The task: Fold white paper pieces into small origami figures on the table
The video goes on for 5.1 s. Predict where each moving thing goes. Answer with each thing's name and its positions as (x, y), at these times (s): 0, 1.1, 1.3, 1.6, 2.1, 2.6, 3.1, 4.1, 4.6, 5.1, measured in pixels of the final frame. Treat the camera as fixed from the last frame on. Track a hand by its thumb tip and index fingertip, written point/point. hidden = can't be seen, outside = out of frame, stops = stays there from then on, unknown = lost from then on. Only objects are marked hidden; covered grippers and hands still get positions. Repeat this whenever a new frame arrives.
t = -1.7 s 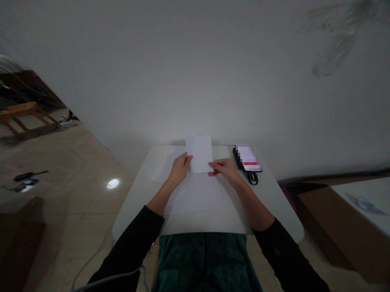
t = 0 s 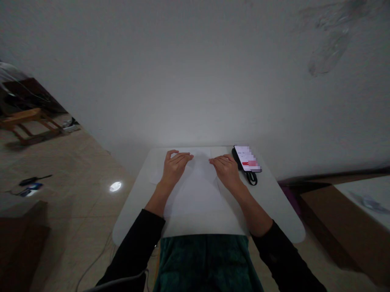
small folded white paper: (200, 164) (198, 156) (199, 155) (204, 158) (210, 158) (209, 160) (210, 160) (209, 166) (209, 166) (211, 163)
left hand: (189, 159)/(194, 159) (195, 161)/(196, 163) (192, 156)/(194, 159) (196, 163)/(199, 160) (201, 163)/(197, 163) (198, 160)/(192, 154) (198, 160)/(192, 152) (202, 164)/(203, 161) (203, 163)/(202, 161) (201, 162)/(199, 159)
right hand: (213, 162)/(209, 163) (209, 165)/(207, 163) (211, 163)/(210, 164) (213, 160)/(212, 160) (217, 155)/(219, 155) (215, 157)/(220, 152) (215, 157)/(220, 151) (215, 157)/(214, 156) (215, 157)/(214, 156) (219, 155)/(218, 153)

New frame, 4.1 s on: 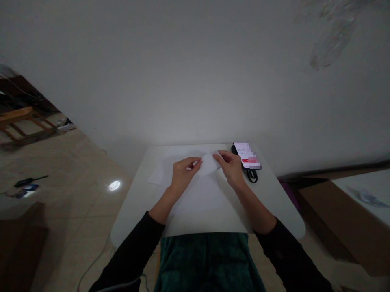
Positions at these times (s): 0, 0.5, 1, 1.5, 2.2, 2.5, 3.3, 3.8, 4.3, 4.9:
small folded white paper: (209, 164) (209, 164) (211, 161) (209, 157) (207, 156) (208, 156) (207, 157) (204, 157) stops
left hand: (201, 162)/(202, 160) (202, 161)/(201, 160) (201, 161)/(198, 157) (196, 158)/(192, 155) (194, 157)/(191, 155) (194, 158)/(192, 155) (194, 158)/(192, 155) (193, 156)/(190, 154) (192, 156)/(189, 153) (190, 154)/(188, 152)
right hand: (215, 155)/(214, 153) (215, 155)/(214, 154) (219, 153)/(218, 151) (207, 160)/(209, 155) (198, 170)/(199, 166) (199, 170)/(204, 169) (197, 169)/(198, 172) (203, 164)/(208, 168) (209, 160)/(213, 164) (211, 160)/(213, 158)

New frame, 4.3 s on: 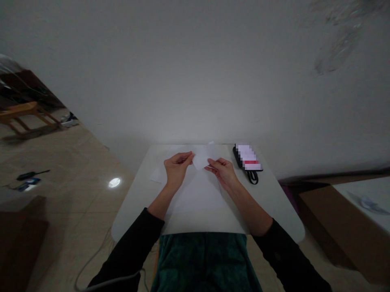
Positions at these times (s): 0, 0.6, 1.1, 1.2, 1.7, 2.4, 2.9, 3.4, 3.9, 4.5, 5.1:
left hand: (193, 155)/(191, 152) (192, 154)/(189, 152) (190, 154)/(189, 151) (189, 153)/(187, 151) (206, 162)/(206, 163) (199, 158)/(195, 165) (190, 155)/(186, 154) (187, 154)/(184, 154) (185, 152)/(185, 155) (205, 166)/(204, 169) (205, 164)/(201, 171)
right hand: (210, 160)/(214, 164) (212, 160)/(215, 158) (215, 159)/(214, 152) (213, 160)/(212, 154) (210, 159)/(212, 163) (201, 165)/(204, 166) (200, 166)/(203, 166) (200, 166)/(203, 167) (201, 165)/(206, 168) (206, 162)/(206, 169) (214, 157)/(215, 153)

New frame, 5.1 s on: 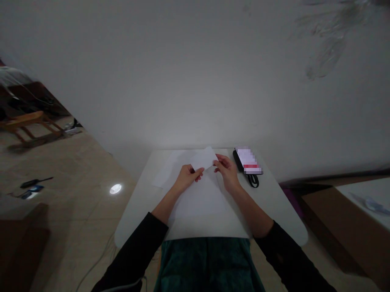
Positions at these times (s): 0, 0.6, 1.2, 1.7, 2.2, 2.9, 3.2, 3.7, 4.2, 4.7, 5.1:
small folded white paper: (204, 159) (206, 156) (202, 163) (199, 183) stops
left hand: (206, 168)/(202, 175) (194, 158)/(201, 159) (197, 171)/(192, 152) (188, 196)/(197, 191) (194, 210)/(200, 199) (195, 209)/(200, 198) (194, 210)/(199, 198) (198, 208)/(200, 192) (201, 208)/(203, 191) unknown
right hand: (214, 161)/(215, 157) (217, 160)/(218, 157) (213, 172)/(209, 160) (215, 195)/(208, 197) (211, 190)/(209, 193) (207, 185)/(207, 186) (206, 182)/(206, 184) stops

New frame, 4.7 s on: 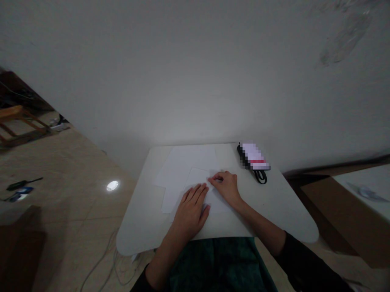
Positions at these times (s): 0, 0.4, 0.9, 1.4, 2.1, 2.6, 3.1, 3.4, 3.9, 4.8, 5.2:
small folded white paper: (202, 182) (201, 182) (202, 181) (205, 183) (206, 183) (205, 183) (204, 182) (203, 183) (203, 182) (210, 186) (210, 186)
right hand: (209, 178)/(211, 181) (209, 178)/(211, 181) (209, 179)/(211, 181) (213, 193)/(210, 192) (218, 199)/(210, 192) (216, 196)/(208, 189) (214, 194)/(207, 186) (215, 194)/(207, 188) (219, 186)/(213, 189) (222, 208)/(211, 199) (222, 209)/(210, 202)

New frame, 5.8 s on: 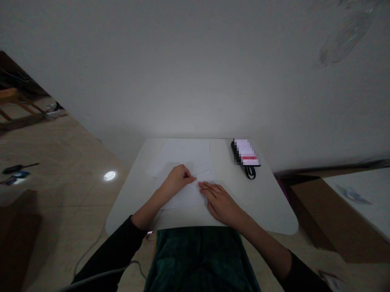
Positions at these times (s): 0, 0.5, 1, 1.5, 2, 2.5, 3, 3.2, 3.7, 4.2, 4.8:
left hand: (196, 178)/(190, 180) (195, 178)/(190, 178) (195, 178)/(191, 179) (194, 178)/(191, 179) (194, 178)/(191, 178) (194, 178)/(190, 179) (194, 177)/(190, 179) (194, 177)/(190, 179) (194, 178)/(191, 179) (194, 177)/(190, 179) (208, 215)/(204, 192)
right hand: (210, 202)/(198, 193) (210, 202)/(199, 194) (208, 197)/(201, 196) (200, 181)/(198, 181) (198, 174)/(198, 174) (199, 173)/(202, 173) (198, 173)/(201, 174) (198, 173)/(201, 174) (203, 181)/(194, 183) (206, 187)/(194, 186) (205, 187)/(195, 186)

